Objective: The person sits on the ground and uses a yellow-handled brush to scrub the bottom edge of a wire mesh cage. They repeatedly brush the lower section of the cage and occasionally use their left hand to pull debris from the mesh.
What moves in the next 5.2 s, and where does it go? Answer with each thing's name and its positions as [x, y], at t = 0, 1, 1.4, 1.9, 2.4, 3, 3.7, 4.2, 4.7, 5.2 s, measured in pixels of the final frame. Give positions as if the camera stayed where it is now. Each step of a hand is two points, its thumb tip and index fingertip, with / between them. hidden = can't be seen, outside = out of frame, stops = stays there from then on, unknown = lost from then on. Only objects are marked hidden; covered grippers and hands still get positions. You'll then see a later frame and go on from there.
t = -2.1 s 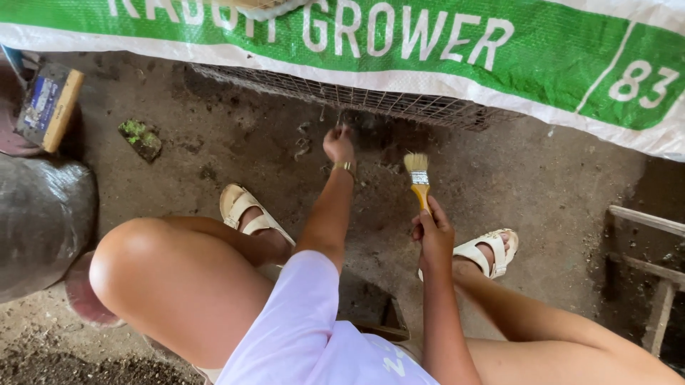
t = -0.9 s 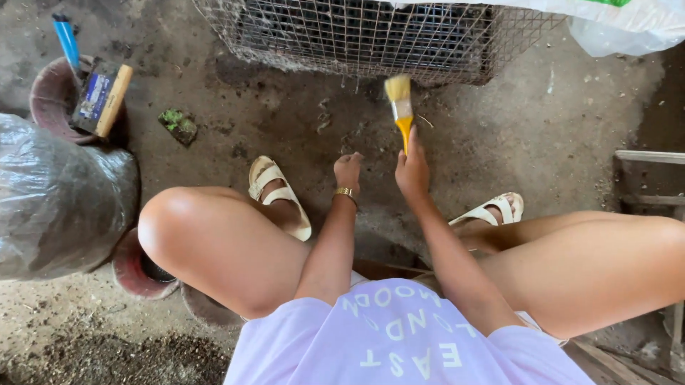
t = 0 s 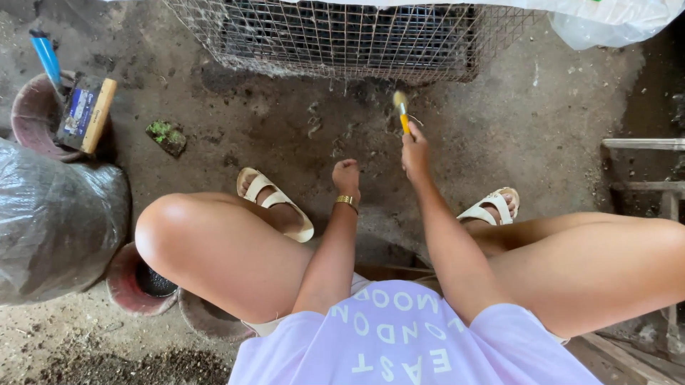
yellow-handled paintbrush: [404, 117] [408, 99] [377, 112] [382, 60] [375, 43] [376, 63] [381, 60] [380, 64] [389, 149] [403, 141]
left hand: [354, 164]/[355, 161] [350, 165]/[354, 161] [351, 162]/[353, 159] [351, 161]/[357, 160] [353, 161]/[355, 158] [351, 164]/[357, 158] [350, 163]/[355, 159] [349, 162]/[353, 158] [360, 63]/[359, 57] [363, 31]/[363, 30]
right hand: [406, 132]/[408, 121] [404, 131]/[412, 108] [382, 126]/[379, 115] [386, 96]/[391, 68] [383, 86]/[380, 56] [384, 101]/[387, 69] [388, 96]/[392, 73] [388, 96]/[390, 72] [396, 162]/[396, 151] [409, 157]/[411, 145]

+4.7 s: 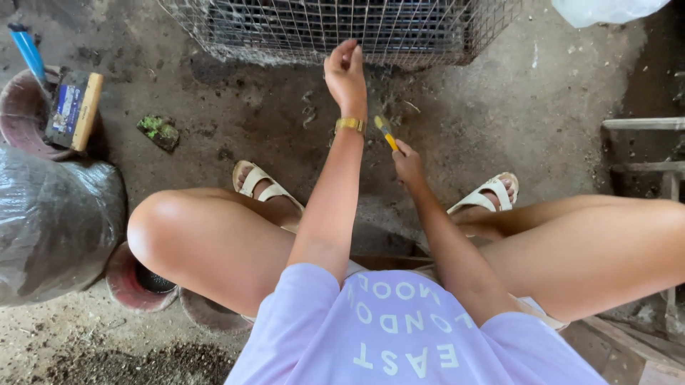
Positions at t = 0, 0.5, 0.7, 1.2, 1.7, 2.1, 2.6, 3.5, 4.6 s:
yellow-handled paintbrush: [389, 137] [403, 128] [406, 129] [407, 129] [408, 129] [408, 130] [409, 129] [437, 68] [419, 126]
left hand: [356, 49]/[354, 43] [358, 15]/[358, 14] [354, 16]/[358, 19] [362, 6]/[357, 7] [347, 6]/[349, 10] [319, 4]/[322, 2] outside/[331, 7] [344, 161]/[340, 149] outside
right hand: [396, 150]/[395, 139] [409, 144]/[410, 132] [411, 145]/[412, 133] [412, 145]/[414, 133] [413, 146]/[416, 133] [413, 146]/[416, 135] [415, 146]/[418, 134] [442, 108]/[451, 75] [424, 140]/[425, 127]

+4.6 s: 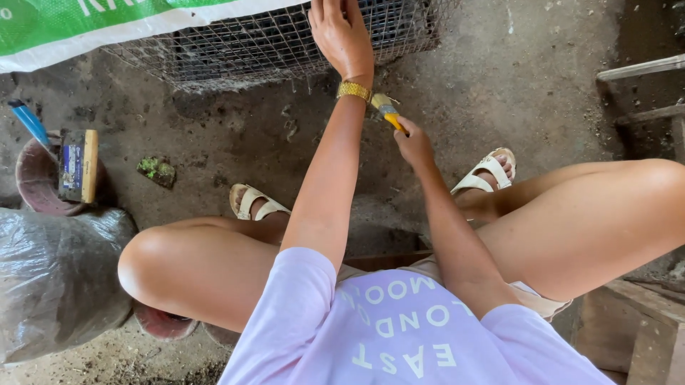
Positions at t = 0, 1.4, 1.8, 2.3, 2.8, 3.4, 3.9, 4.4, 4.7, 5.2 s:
yellow-handled paintbrush: [391, 117] [427, 66] [395, 43] [389, 89] [377, 104] [393, 93] [385, 91] [394, 91] [381, 63] [392, 122]
left hand: outside [360, 83]/[363, 86] [362, 165]/[354, 158] [348, 167]/[343, 163] [352, 164]/[349, 167] [353, 166]/[349, 170] [351, 164]/[350, 168] [351, 165]/[349, 169] [350, 165]/[351, 171] [355, 117]/[355, 113]
right hand: [397, 129]/[398, 116] [431, 92]/[438, 72] [402, 86]/[410, 53] [397, 112]/[394, 92] [392, 115]/[390, 107] [405, 110]/[402, 104] [397, 101]/[391, 100] [405, 104]/[400, 107] [390, 99]/[387, 87] [401, 134]/[394, 142]

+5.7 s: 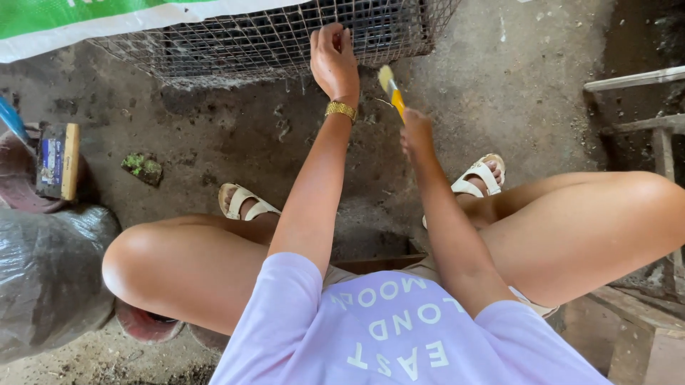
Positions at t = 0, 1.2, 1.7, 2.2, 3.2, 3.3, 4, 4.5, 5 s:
yellow-handled paintbrush: [395, 94] [406, 89] [408, 90] [395, 107] [357, 86] [342, 93] [328, 103] [332, 111] [325, 105]
left hand: [344, 29]/[341, 28] [365, 40]/[359, 39] [368, 35]/[366, 39] [346, 156]/[344, 164] [392, 239]/[384, 242] [383, 228]/[379, 228] [310, 189]/[301, 181] [286, 162]/[275, 153] [249, 76]/[250, 73]
right hand: [407, 110]/[399, 113] [413, 110]/[406, 107] [415, 110]/[408, 106] [403, 121]/[401, 124] [368, 113]/[372, 103] [357, 119]/[357, 109] [338, 122]/[344, 118] [344, 127]/[348, 126] [337, 125]/[340, 122]

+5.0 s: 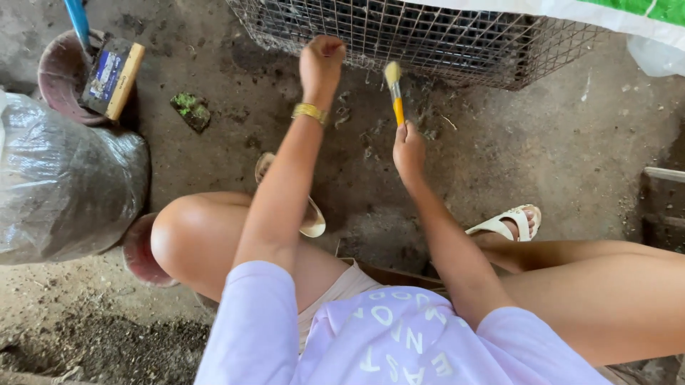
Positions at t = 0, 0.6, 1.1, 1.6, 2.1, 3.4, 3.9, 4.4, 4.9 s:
yellow-handled paintbrush: [397, 101] [401, 131] [398, 108] [397, 105] [405, 103] [401, 94] [417, 102] [421, 110] [409, 106]
left hand: [342, 49]/[344, 45] [365, 7]/outside [335, 83]/[341, 86] [339, 98]/[337, 99] [339, 100]/[338, 99] [335, 104]/[337, 104] [339, 99]/[341, 98] [336, 99]/[337, 99] [333, 100]/[335, 100]
right hand: [403, 124]/[404, 122] [412, 154]/[410, 152] [405, 129]/[407, 112] [402, 125]/[403, 112] [410, 116]/[409, 108] [406, 110]/[405, 100] [425, 122]/[426, 112] [429, 124]/[427, 121] [417, 112]/[413, 112]

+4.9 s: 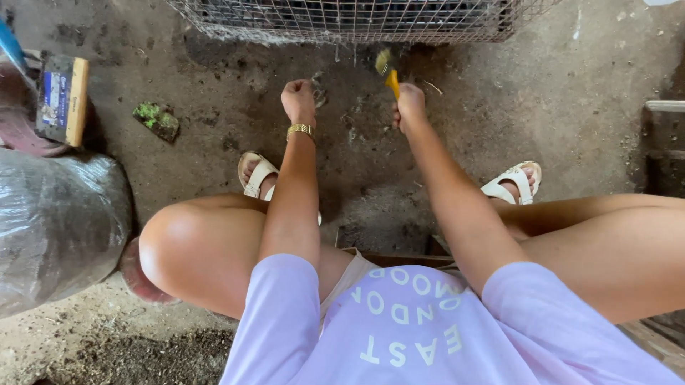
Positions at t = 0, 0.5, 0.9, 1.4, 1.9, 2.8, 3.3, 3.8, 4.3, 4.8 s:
yellow-handled paintbrush: [392, 77] [387, 90] [399, 70] [400, 117] [450, 137] [434, 146] stops
left hand: [309, 84]/[311, 83] [312, 83]/[312, 86] [314, 85]/[313, 87] [344, 74]/[345, 72] [377, 52]/[379, 47] [387, 57]/[384, 60] [388, 48]/[384, 51] [382, 42]/[379, 46] [380, 41]/[376, 44] [377, 66]/[377, 70]
right hand: [402, 83]/[398, 83] [397, 95]/[395, 97] [408, 95]/[408, 84] [414, 131]/[410, 139] [459, 163]/[460, 142] [447, 165]/[444, 147] stops

